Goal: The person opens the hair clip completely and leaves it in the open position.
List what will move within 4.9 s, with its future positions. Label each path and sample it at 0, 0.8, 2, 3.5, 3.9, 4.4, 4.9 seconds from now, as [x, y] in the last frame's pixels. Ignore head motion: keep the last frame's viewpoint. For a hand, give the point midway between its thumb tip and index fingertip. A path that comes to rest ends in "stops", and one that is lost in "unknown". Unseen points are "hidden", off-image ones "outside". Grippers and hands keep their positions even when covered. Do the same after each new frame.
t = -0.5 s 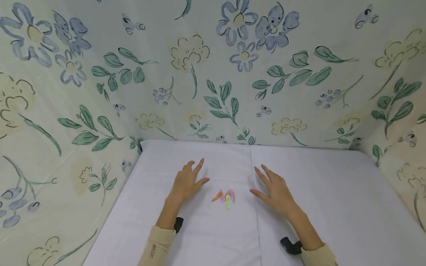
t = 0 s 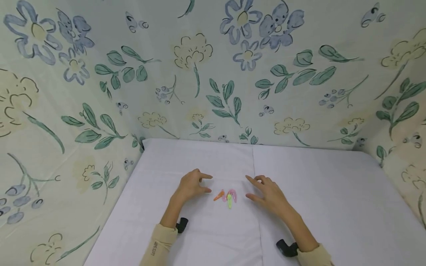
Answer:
orange snap hair clip: [219, 195] [220, 195] [221, 197] [225, 182] stops
left hand: [215, 185] [221, 198] [219, 199] [222, 183] stops
right hand: [250, 187] [236, 197] [227, 198] [233, 185] stops

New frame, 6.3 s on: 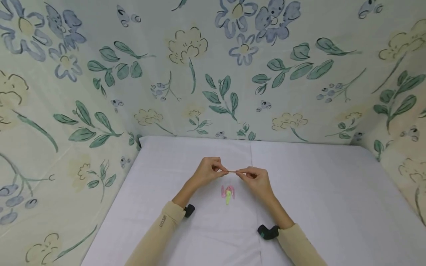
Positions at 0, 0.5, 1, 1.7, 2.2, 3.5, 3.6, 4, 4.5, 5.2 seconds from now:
left hand: [231, 173] [234, 165] [233, 165] [232, 167] [232, 167] [225, 182] [227, 185] [228, 192] [226, 196] [228, 198]
right hand: [241, 174] [243, 167] [242, 166] [241, 168] [242, 167] [237, 184] [236, 188] [232, 193] stops

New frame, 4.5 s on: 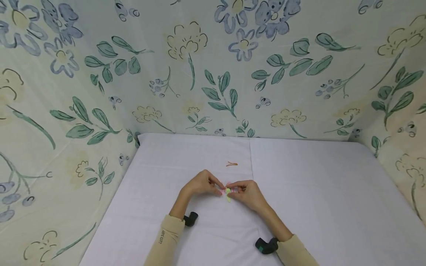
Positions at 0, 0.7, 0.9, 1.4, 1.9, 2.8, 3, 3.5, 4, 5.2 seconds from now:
lime green snap hair clip: [228, 194] [227, 192] [228, 190] [228, 184] [229, 179] [230, 180] [230, 181] [232, 179] stops
left hand: [225, 193] [228, 195] [228, 194] [226, 183] [228, 179] [228, 180] [229, 181] [231, 179] stops
right hand: [231, 192] [234, 190] [234, 187] [236, 185] [238, 180] stops

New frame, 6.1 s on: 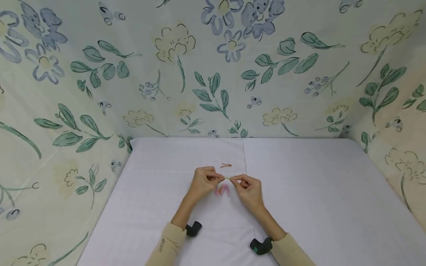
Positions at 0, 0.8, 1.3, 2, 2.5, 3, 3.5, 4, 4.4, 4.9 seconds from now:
lime green snap hair clip: [227, 177] [224, 178] [224, 178] [225, 169] stops
left hand: [227, 179] [225, 180] [225, 179] [225, 171] [225, 169] [224, 169] [223, 170] [221, 170] [218, 174] [221, 188]
right hand: [234, 180] [233, 179] [234, 179] [234, 170] [234, 167] [234, 167] [233, 168] [233, 169] [233, 174] [232, 187]

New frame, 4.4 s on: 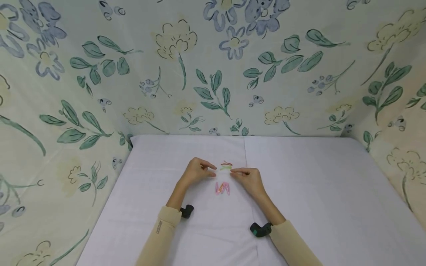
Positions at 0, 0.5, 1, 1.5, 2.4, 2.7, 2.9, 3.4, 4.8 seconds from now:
left hand: [219, 173] [222, 187] [222, 189] [227, 189] [227, 189] [225, 184] [224, 184] [223, 185] [228, 182]
right hand: [234, 173] [233, 187] [232, 189] [231, 189] [234, 183] [235, 183] [234, 183] [233, 188] [236, 184]

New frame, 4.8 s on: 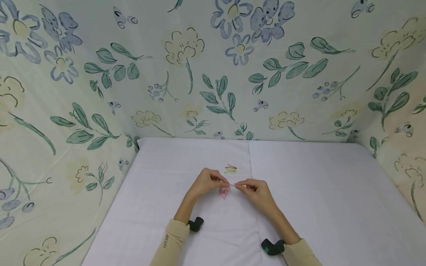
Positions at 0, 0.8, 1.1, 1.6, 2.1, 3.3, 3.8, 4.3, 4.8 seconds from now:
light pink snap hair clip: [232, 185] [232, 183] [232, 183] [233, 181] [232, 180] [231, 182] [230, 183] [229, 177] [229, 176]
left hand: [232, 185] [233, 183] [233, 182] [233, 182] [232, 182] [230, 182] [230, 185] [228, 179] [228, 177]
right hand: [240, 188] [239, 187] [239, 186] [240, 184] [240, 184] [241, 185] [240, 184] [238, 179] [238, 177]

